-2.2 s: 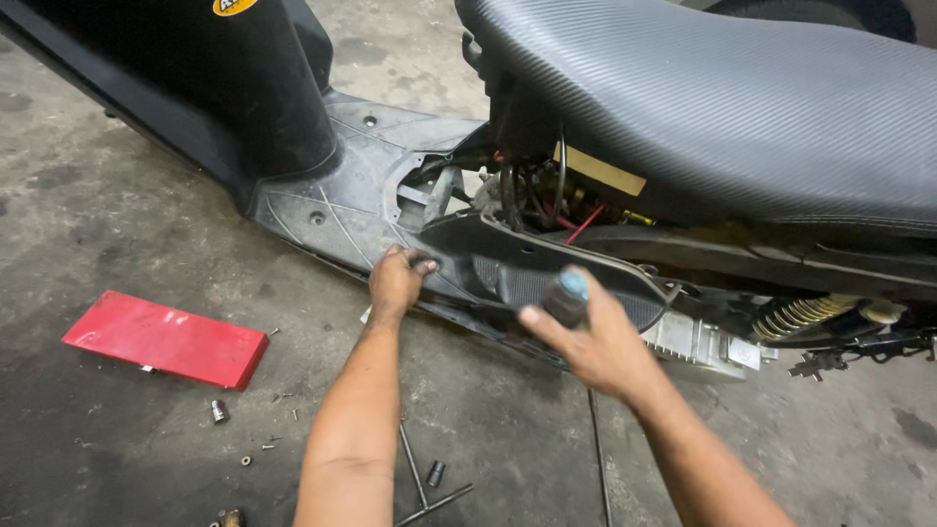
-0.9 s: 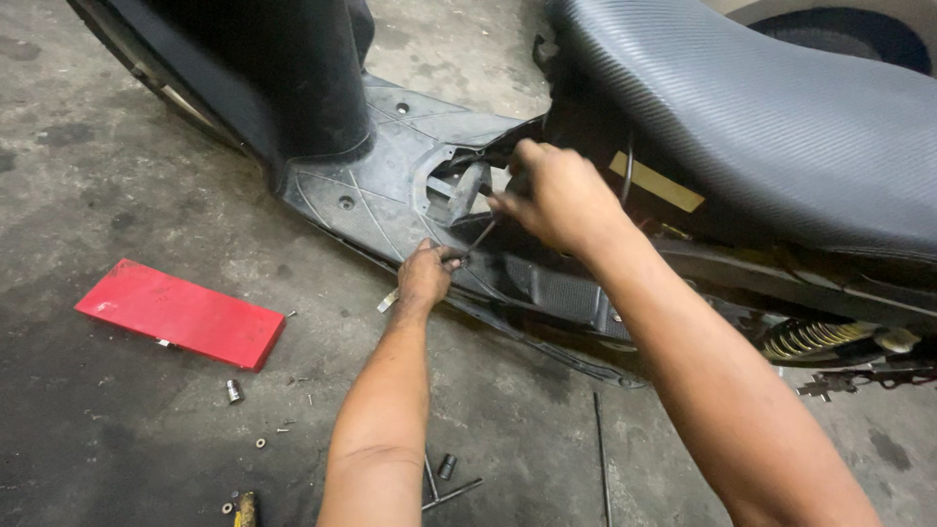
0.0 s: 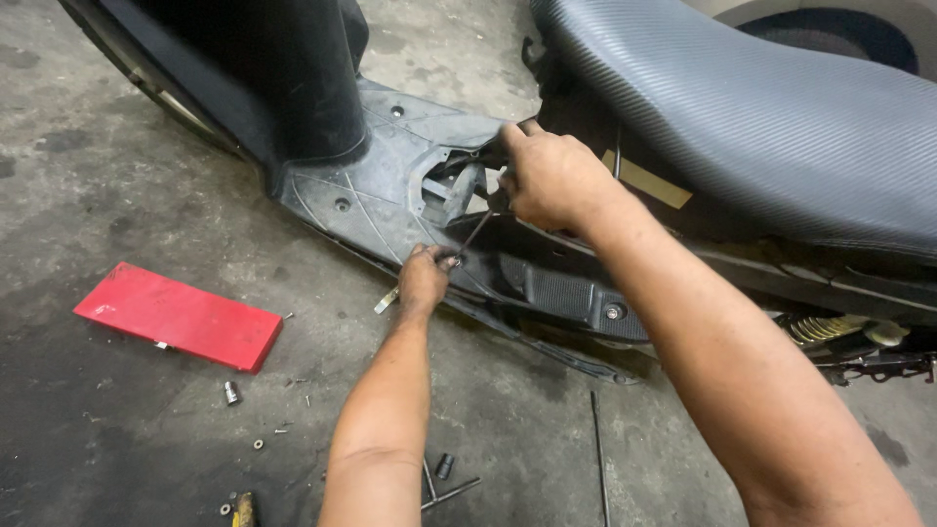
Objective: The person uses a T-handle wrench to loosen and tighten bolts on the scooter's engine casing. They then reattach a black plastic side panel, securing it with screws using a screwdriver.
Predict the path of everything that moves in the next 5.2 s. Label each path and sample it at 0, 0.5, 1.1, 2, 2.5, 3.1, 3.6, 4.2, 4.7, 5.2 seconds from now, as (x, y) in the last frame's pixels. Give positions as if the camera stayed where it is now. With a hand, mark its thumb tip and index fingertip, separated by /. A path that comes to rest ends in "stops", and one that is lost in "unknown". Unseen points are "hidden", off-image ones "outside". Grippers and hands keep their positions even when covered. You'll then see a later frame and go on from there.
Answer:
screwdriver with blue and black handle: (495, 208) (502, 212) (508, 216) (497, 211) (500, 210) (493, 207) (503, 207) (510, 208) (536, 192) (612, 262)
right hand: (499, 179)/(505, 138) (505, 200)/(514, 163) (526, 220)/(518, 200) (500, 188)/(513, 153) (499, 195)/(508, 148) (488, 184)/(515, 155) (517, 184)/(510, 147) (520, 178)/(530, 159) (546, 202)/(554, 179) (633, 280)/(627, 253)

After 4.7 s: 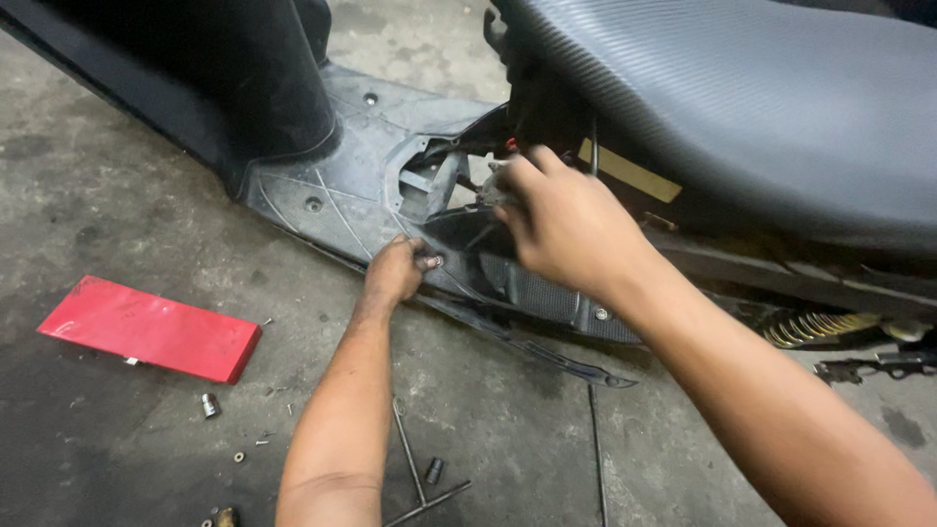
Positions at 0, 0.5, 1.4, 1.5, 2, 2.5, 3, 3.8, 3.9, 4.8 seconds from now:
screwdriver with blue and black handle: (493, 202) (578, 278) (505, 200) (512, 190) (506, 202) (500, 200) (489, 202) (479, 205) stops
left hand: (437, 261)/(424, 246) (413, 266)/(434, 259) (426, 266)/(428, 255) (427, 268)/(421, 256) (430, 264)/(425, 254) (429, 265)/(422, 249) (429, 261)/(423, 258) (428, 258)/(421, 251) (426, 259)/(426, 250) (418, 260)/(423, 250)
right hand: (504, 213)/(513, 186) (600, 299)/(594, 266) (533, 220)/(544, 195) (537, 210)/(550, 187) (526, 218)/(534, 191) (520, 218)/(529, 191) (508, 224)/(517, 197) (495, 228)/(500, 202) stops

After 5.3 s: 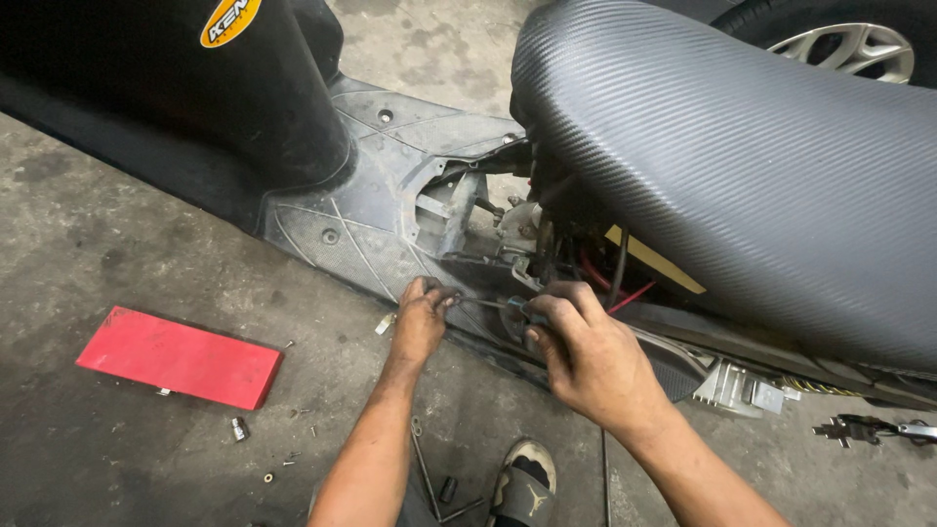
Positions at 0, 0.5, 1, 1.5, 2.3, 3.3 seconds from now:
screwdriver with blue and black handle: (517, 307) (496, 274) (494, 271) (501, 267) (523, 268) (518, 287)
left hand: (448, 303)/(454, 289) (447, 301)/(454, 287) (452, 301)/(454, 287) (455, 300)/(456, 288) (448, 299)/(449, 290) (462, 306)/(413, 312)
right hand: (531, 337)/(535, 306) (493, 279)/(516, 237) (507, 280)/(516, 248) (516, 281)/(488, 222) (541, 272)/(551, 226) (535, 293)/(533, 274)

